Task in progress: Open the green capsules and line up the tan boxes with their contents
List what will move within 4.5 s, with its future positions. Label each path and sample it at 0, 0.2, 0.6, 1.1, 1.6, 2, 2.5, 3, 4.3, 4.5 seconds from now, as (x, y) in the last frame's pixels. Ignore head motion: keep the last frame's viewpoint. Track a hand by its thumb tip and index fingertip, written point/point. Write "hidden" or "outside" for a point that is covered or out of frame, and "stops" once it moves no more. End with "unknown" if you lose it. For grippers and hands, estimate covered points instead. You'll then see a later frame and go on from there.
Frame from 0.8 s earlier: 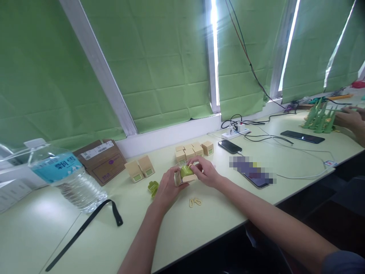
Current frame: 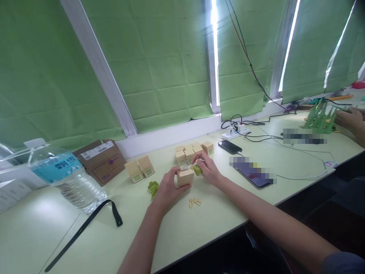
tan cardboard box: (185, 177) (184, 174) (178, 175) (177, 173) (182, 183) (182, 184) (183, 186) (182, 184) (178, 178) (174, 170)
green capsule: (197, 170) (197, 173) (195, 178) (197, 180) (196, 195) (196, 195) (199, 197) (198, 187) (198, 176) (199, 178)
left hand: (188, 185)/(181, 173) (188, 183)/(182, 172) (177, 174)/(178, 166) (171, 169)/(171, 163) (177, 170)/(182, 168) (181, 174)/(184, 168) (182, 174)/(186, 171) (180, 173)/(185, 169) (174, 169)/(177, 166) (170, 167)/(166, 163)
right hand: (197, 160)/(195, 160) (196, 162)/(191, 166) (192, 170)/(185, 165) (191, 177)/(185, 168) (191, 187)/(191, 191) (193, 188)/(191, 194) (191, 192)/(192, 198) (192, 182)/(188, 186) (194, 166)/(194, 167) (195, 169)/(194, 169)

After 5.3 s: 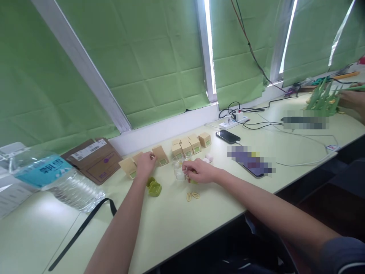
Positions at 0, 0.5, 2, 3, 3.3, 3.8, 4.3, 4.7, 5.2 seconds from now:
tan cardboard box: (160, 156) (161, 155) (146, 160) stops
green capsule: (193, 180) (193, 181) (192, 176) (193, 183) (192, 182) (193, 183) (192, 182) (189, 169) (186, 168)
clear plastic cup: (180, 169) (179, 171) (177, 168) (167, 171) (170, 172) (170, 169) stops
left hand: (157, 157)/(156, 159) (159, 150)/(158, 142) (181, 171)/(180, 165) (171, 173)/(165, 172) (171, 174)/(169, 170) (167, 170)/(169, 169) (167, 168)/(171, 166) (173, 165)/(174, 163) (191, 178)/(190, 163)
right hand: (189, 174)/(186, 176) (189, 175)/(186, 177) (189, 170)/(182, 165) (188, 177)/(182, 178) (188, 176)/(182, 177) (188, 177)/(182, 178) (188, 176)/(183, 179) (183, 174)/(183, 171) (182, 170)/(180, 160)

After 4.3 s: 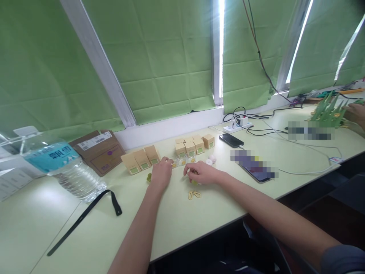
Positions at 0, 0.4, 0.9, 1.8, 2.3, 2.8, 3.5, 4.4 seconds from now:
green capsule: (194, 181) (192, 168) (190, 167) (185, 160) (182, 162) (183, 164) (182, 164) (185, 165)
left hand: (170, 165)/(173, 164) (177, 162)/(178, 161) (193, 177)/(194, 162) (184, 165)/(182, 160) (185, 164)/(183, 155) (186, 164)/(186, 157) (186, 164)/(188, 162) (186, 167)/(187, 165)
right hand: (191, 175)/(185, 177) (186, 172)/(186, 169) (186, 168)/(184, 158) (184, 169)/(180, 158) (185, 167)/(181, 155) (185, 168)/(181, 159) (186, 170)/(183, 162) (189, 171)/(187, 166)

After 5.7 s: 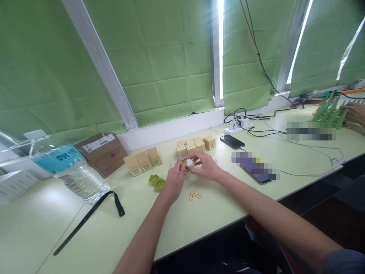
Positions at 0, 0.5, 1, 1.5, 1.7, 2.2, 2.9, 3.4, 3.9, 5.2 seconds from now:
white round piece: (189, 163) (190, 164) (197, 153) (206, 152) (206, 157) hidden hidden hidden hidden hidden
left hand: (186, 163)/(189, 159) (185, 163)/(189, 159) (183, 163)/(186, 160) (183, 164)/(185, 160) (183, 164)/(186, 160) (183, 165)/(187, 160) (186, 166)/(188, 160) (183, 166)/(183, 161) (184, 166)/(185, 162) (185, 169)/(187, 170)
right hand: (189, 167)/(188, 161) (190, 167)/(188, 161) (197, 156)/(196, 150) (206, 154)/(203, 149) (206, 158)/(202, 155) (206, 156)/(202, 154) (188, 175)/(187, 168) (190, 164)/(189, 160) (189, 166)/(192, 168) (189, 170)/(191, 169)

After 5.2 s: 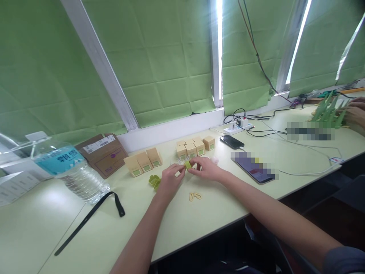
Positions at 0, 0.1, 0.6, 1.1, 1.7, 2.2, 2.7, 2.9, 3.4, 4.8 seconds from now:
green capsule: (188, 165) (188, 165) (187, 164) (187, 165) (188, 168) (189, 169) (189, 168) (186, 169) (179, 163) (180, 164)
small yellow loop: hidden hidden hidden hidden hidden hidden hidden (193, 163) (190, 184) (193, 194)
left hand: (185, 169)/(187, 170) (185, 170)/(187, 171) (184, 168)/(186, 167) (189, 173)/(189, 160) (190, 175)/(193, 162) (191, 176)/(194, 164) (192, 175)/(193, 165) (189, 174)/(188, 165) (183, 168)/(180, 157) (182, 169)/(179, 160)
right hand: (189, 171)/(191, 169) (189, 171)/(191, 170) (188, 171)/(189, 168) (189, 170)/(187, 168) (192, 169)/(189, 170) (192, 171)/(190, 172) (193, 169)/(194, 170) (194, 163)/(195, 164) (191, 183)/(190, 185) (192, 187)/(193, 190)

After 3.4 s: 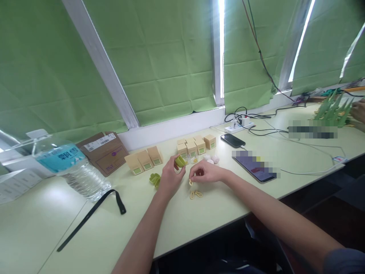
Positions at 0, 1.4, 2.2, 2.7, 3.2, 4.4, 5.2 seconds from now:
green capsule: (180, 161) (181, 163) (166, 172) hidden hidden (158, 174) (158, 174)
small yellow loop: (190, 183) (194, 193) stops
tan cardboard box: (210, 142) (210, 142) (210, 142) (210, 143) (209, 143) (181, 168) (191, 169)
left hand: (184, 167)/(181, 156) (183, 167)/(180, 159) (165, 172)/(165, 175) (164, 172)/(163, 175) (164, 173)/(163, 174) (182, 164)/(177, 163) (186, 165)/(190, 160)
right hand: (192, 182)/(191, 184) (193, 185)/(194, 189) (193, 183)/(196, 187) (196, 149)/(196, 152) (211, 143)/(211, 138) (182, 183)/(180, 158) (187, 177)/(183, 159)

